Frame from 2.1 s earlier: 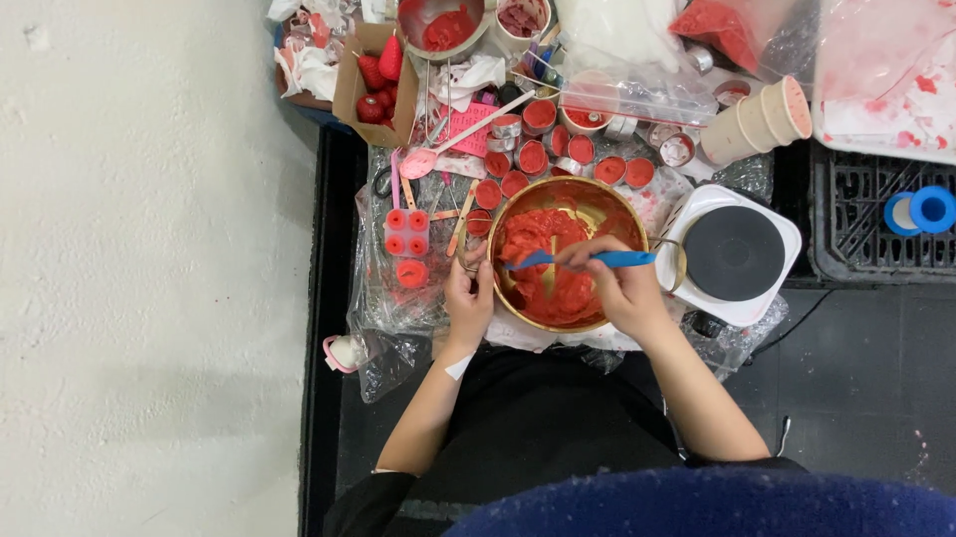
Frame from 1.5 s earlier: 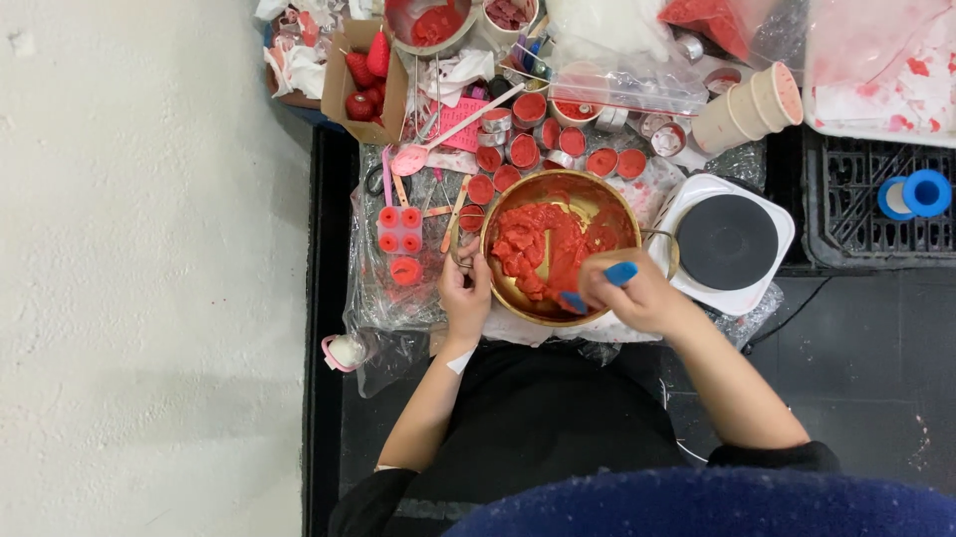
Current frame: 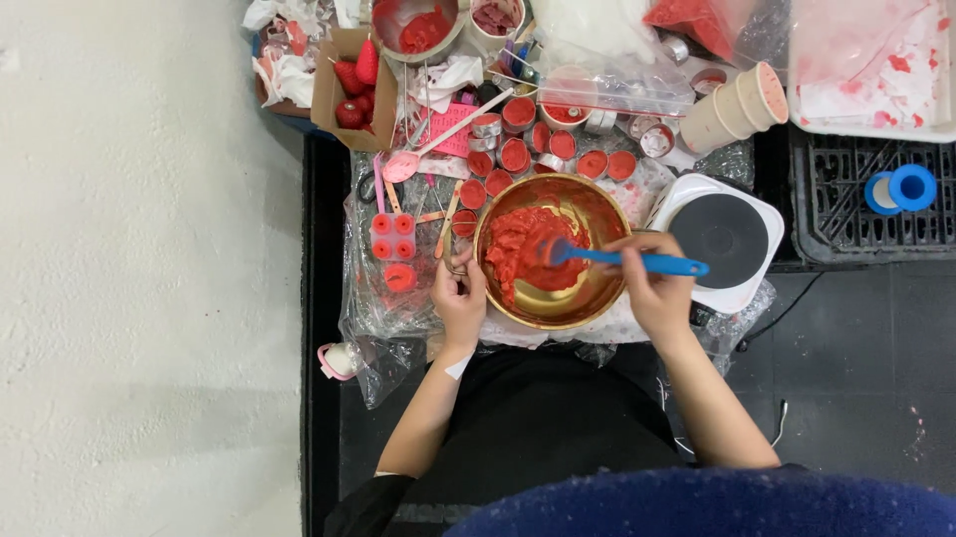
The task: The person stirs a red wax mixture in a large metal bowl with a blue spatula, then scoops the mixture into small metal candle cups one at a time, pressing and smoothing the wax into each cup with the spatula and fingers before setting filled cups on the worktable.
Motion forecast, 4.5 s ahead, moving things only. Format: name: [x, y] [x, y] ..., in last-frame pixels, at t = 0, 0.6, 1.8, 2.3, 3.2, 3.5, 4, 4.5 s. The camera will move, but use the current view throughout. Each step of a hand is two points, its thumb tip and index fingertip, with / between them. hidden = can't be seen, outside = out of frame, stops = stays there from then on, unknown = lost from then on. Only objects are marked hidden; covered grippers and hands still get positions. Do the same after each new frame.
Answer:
blue spatula: [620, 260] [611, 277] [667, 280] [630, 277] [651, 289] [647, 290] [641, 292] [638, 300]
small metal candle cup: [656, 140] [656, 140] [657, 137] [651, 138] [632, 139] hidden hidden hidden
stack of paper cups: [735, 109] [735, 109] [735, 109] [735, 109] [735, 109] [735, 109] [735, 109] [785, 147]
left hand: [475, 262]/[471, 252] [472, 265]/[457, 244] [641, 142]/[639, 138] [638, 148]/[640, 131] [635, 148]/[626, 129] [637, 150]/[643, 107] [635, 130]/[637, 127] [744, 148]/[756, 128]
right hand: [620, 253]/[621, 250] [615, 263]/[615, 270] [686, 267]/[677, 280] [634, 267]/[626, 265] [653, 274]/[644, 276] [648, 276]/[640, 276] [639, 282]/[635, 283] [631, 297]/[637, 296]

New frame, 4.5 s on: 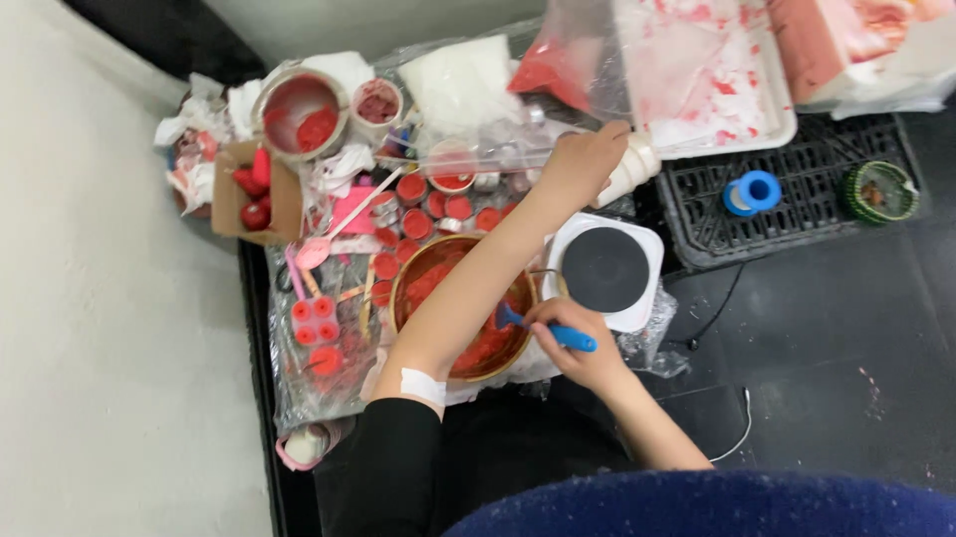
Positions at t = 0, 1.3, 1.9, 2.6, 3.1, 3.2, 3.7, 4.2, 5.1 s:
blue spatula: [541, 328] [543, 318] [567, 306] [499, 295] [506, 290] [510, 287] [490, 304] [541, 283] [565, 282]
small metal candle cup: hidden hidden hidden [375, 305] [361, 308] [360, 307] [367, 304] [383, 311] [417, 298]
stack of paper cups: [627, 167] [599, 154] stops
left hand: [608, 170]/[612, 152] [518, 177]/[520, 139] [481, 169]/[465, 146] [406, 304]/[366, 276] [392, 309]/[350, 288] [391, 310]/[352, 293] [391, 312]/[366, 288] [412, 320]/[372, 292] [438, 313]/[411, 283]
right hand: [534, 327]/[539, 325] [540, 315]/[537, 317] [576, 301]/[570, 300] [510, 286]/[512, 285] [528, 278]/[527, 275] [535, 275]/[533, 274] [506, 290]/[506, 292] [573, 270]/[568, 273] [605, 277]/[598, 277]

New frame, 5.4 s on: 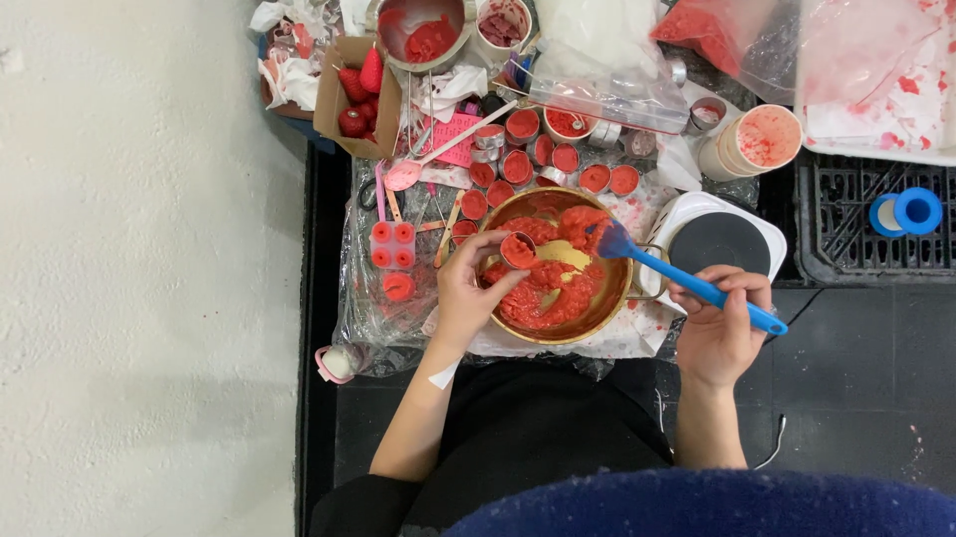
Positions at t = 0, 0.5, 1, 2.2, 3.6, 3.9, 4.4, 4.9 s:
blue spatula: [681, 277] [635, 300] [668, 294] [658, 306] [649, 313] [646, 303] [580, 296] [571, 309]
small metal candle cup: [517, 251] [529, 254] [531, 254] [541, 253] [535, 256] [545, 269] [525, 257] [521, 263]
left hand: [525, 274]/[505, 235] [536, 275]/[496, 236] [533, 275]/[498, 242] [542, 275]/[530, 246] [533, 277]/[529, 241] [529, 279]/[537, 252] [513, 282]/[508, 243] [519, 292]/[492, 254]
right hand: [740, 292]/[726, 290] [677, 333]/[671, 325] [716, 308]/[699, 305] [711, 316]/[689, 316] [692, 346]/[677, 337] [693, 340]/[677, 331] [582, 345]/[584, 322] [578, 293]/[593, 277]

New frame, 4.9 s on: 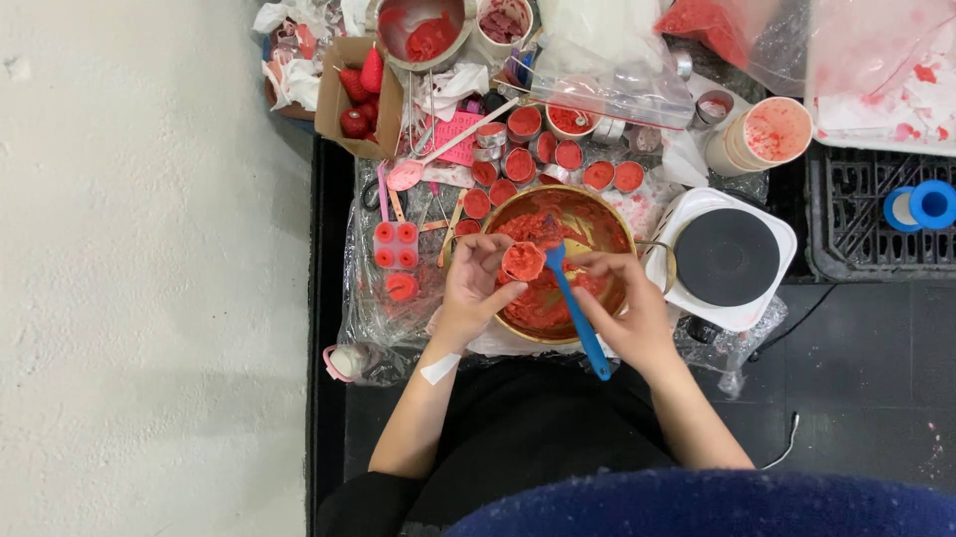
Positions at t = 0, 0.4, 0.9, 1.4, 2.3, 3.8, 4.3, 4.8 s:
small metal candle cup: [523, 261] [525, 265] [528, 259] [537, 257] [537, 252] [541, 252] [533, 246] [530, 241]
left hand: [521, 289]/[493, 251] [532, 290]/[485, 267] [533, 278]/[477, 236] [542, 276]/[492, 258] [543, 271]/[498, 268] [536, 276]/[499, 258] [533, 270]/[498, 255] [535, 262]/[490, 244]
right hand: [581, 290]/[596, 274] [612, 252]/[557, 240] [592, 240]/[540, 239] [604, 238]/[553, 239] [603, 238]/[555, 233] [614, 269]/[598, 218] [601, 293]/[591, 239] [596, 265]/[597, 251]

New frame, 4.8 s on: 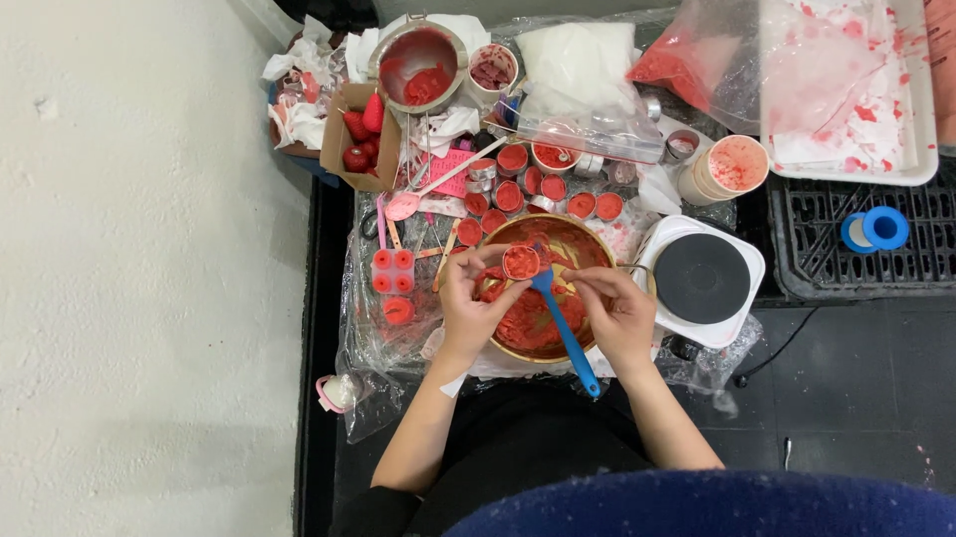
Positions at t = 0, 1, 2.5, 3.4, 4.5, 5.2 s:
small metal candle cup: [520, 263] [457, 298] [522, 250] [521, 252] [524, 258] [535, 274]
thin small stick: [556, 267] hidden [552, 248] [551, 257] [553, 255] [563, 262]
left hand: [525, 282]/[483, 266] [468, 321]/[430, 289] [508, 265]/[513, 241] [529, 273]/[504, 245] [523, 282]/[512, 240] [528, 294]/[528, 252]
right hand: [582, 284]/[582, 272] [519, 268]/[519, 248] [566, 259]/[566, 248] [568, 278]/[566, 268] [580, 268]/[578, 256] [590, 267]/[587, 255]

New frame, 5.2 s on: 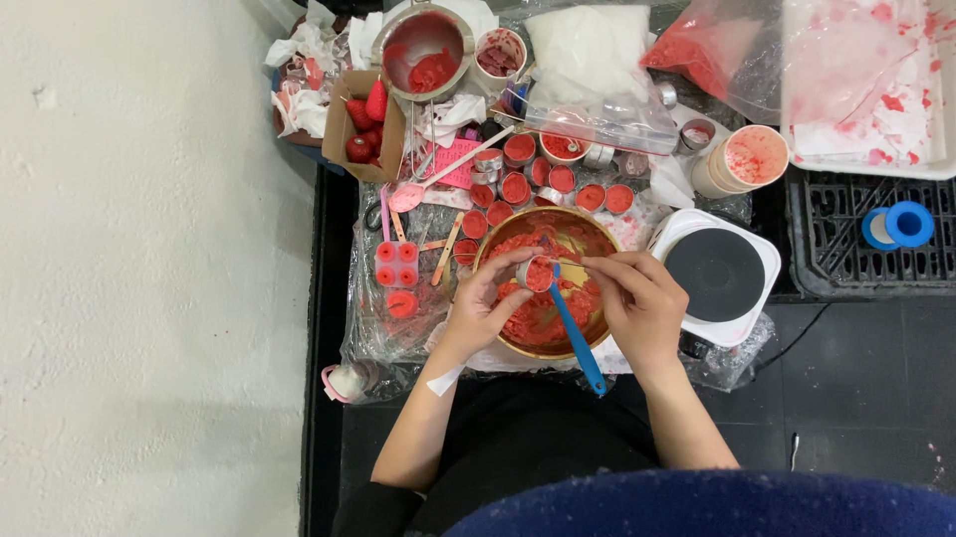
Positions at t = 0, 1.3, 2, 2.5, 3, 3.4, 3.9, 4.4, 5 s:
small metal candle cup: [538, 274] [523, 281] [529, 287] [517, 279] [525, 283] [524, 272] [519, 270] [514, 265] [508, 258]
thin small stick: [566, 264] [566, 252] [561, 251] [554, 259] [544, 265] [554, 265] [548, 271] [544, 265] [539, 258]
left hand: [530, 295]/[531, 252] [521, 303]/[524, 256] [528, 307]/[524, 257] [521, 303]/[518, 256] [523, 306]/[519, 263] [523, 297]/[515, 253] [522, 295]/[512, 252] [523, 281]/[496, 267] [508, 284]/[494, 242]
right hand: [594, 269]/[591, 257] [585, 272]/[579, 268] [563, 274]/[553, 263] [568, 280]/[562, 263] [561, 281]/[544, 267] [566, 280]/[552, 267] [565, 286]/[557, 275] [546, 295]/[536, 274] [574, 276]/[561, 256]

